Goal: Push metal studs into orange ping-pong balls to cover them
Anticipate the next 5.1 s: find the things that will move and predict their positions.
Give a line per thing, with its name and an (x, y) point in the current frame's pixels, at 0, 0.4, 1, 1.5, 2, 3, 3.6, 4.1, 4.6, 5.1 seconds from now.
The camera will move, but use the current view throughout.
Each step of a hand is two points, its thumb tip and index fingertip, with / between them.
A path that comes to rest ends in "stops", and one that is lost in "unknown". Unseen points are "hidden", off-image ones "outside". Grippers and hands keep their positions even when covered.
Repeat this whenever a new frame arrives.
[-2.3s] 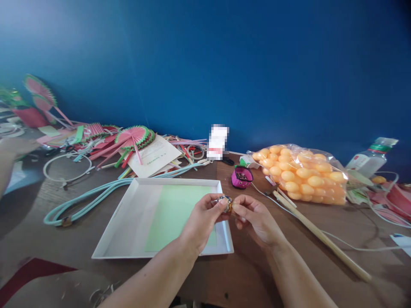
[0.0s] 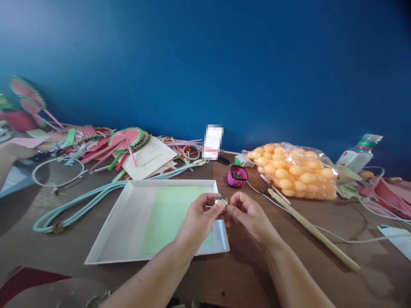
orange ping-pong ball with metal studs: (221, 204) (222, 202) (221, 202) (221, 202) (216, 197) (218, 199) stops
left hand: (227, 199)/(223, 198) (220, 195)/(225, 197) (228, 201)/(226, 194) (227, 201)/(227, 198) (220, 196)/(222, 195) (214, 193)/(218, 195) stops
right hand: (227, 206)/(233, 208) (233, 202)/(233, 204) (234, 201)/(234, 203) (255, 186)/(255, 188) (236, 200)/(235, 199) (241, 194)/(240, 194) (241, 197)/(238, 193) (244, 195)/(241, 190) stops

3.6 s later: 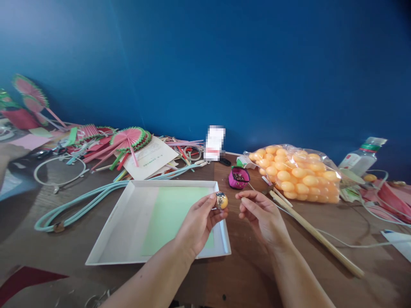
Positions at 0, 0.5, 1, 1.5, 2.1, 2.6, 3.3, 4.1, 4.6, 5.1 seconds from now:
left hand: (218, 195)/(222, 196) (218, 195)/(222, 197) (218, 195)/(222, 196) (217, 195)/(222, 197) (218, 196)/(222, 197) (218, 196)/(223, 196) (219, 198)/(222, 193) (224, 202)/(223, 193) stops
right hand: (244, 200)/(241, 195) (247, 198)/(243, 192) (247, 198)/(243, 192) (248, 198)/(244, 191) (246, 199)/(247, 198) (243, 200)/(243, 199) (233, 205)/(233, 205) stops

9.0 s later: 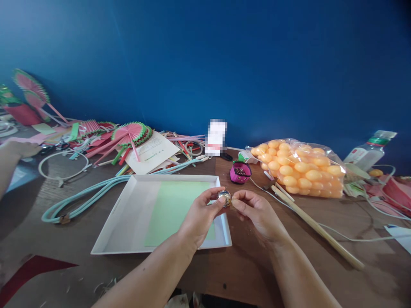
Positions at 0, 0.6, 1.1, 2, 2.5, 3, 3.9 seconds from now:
right hand: (232, 200)/(233, 202) (230, 201)/(233, 202) (232, 199)/(235, 198) (230, 203)/(228, 191) (230, 205)/(228, 190) (253, 187)/(251, 188) (250, 192)/(249, 194)

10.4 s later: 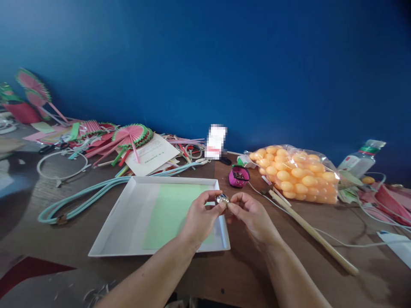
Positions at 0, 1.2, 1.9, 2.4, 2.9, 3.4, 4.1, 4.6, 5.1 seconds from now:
orange ping-pong ball with metal studs: (222, 202) (223, 199) (223, 200) (224, 201) (221, 199) (219, 197) (231, 224) (248, 275) (220, 229)
white tray with green sheet: (166, 215) (166, 215) (166, 215) (166, 215) (166, 215) (166, 215) (166, 215) (165, 246) (161, 274)
left hand: (228, 201)/(222, 194) (220, 192)/(221, 192) (221, 194)/(221, 193) (221, 194)/(221, 193) (220, 193)/(217, 192) (220, 191)/(217, 191) (232, 215)/(228, 214) (251, 262)/(247, 256) (219, 219)/(222, 211)
right hand: (228, 204)/(232, 204) (251, 233)/(239, 237) unknown

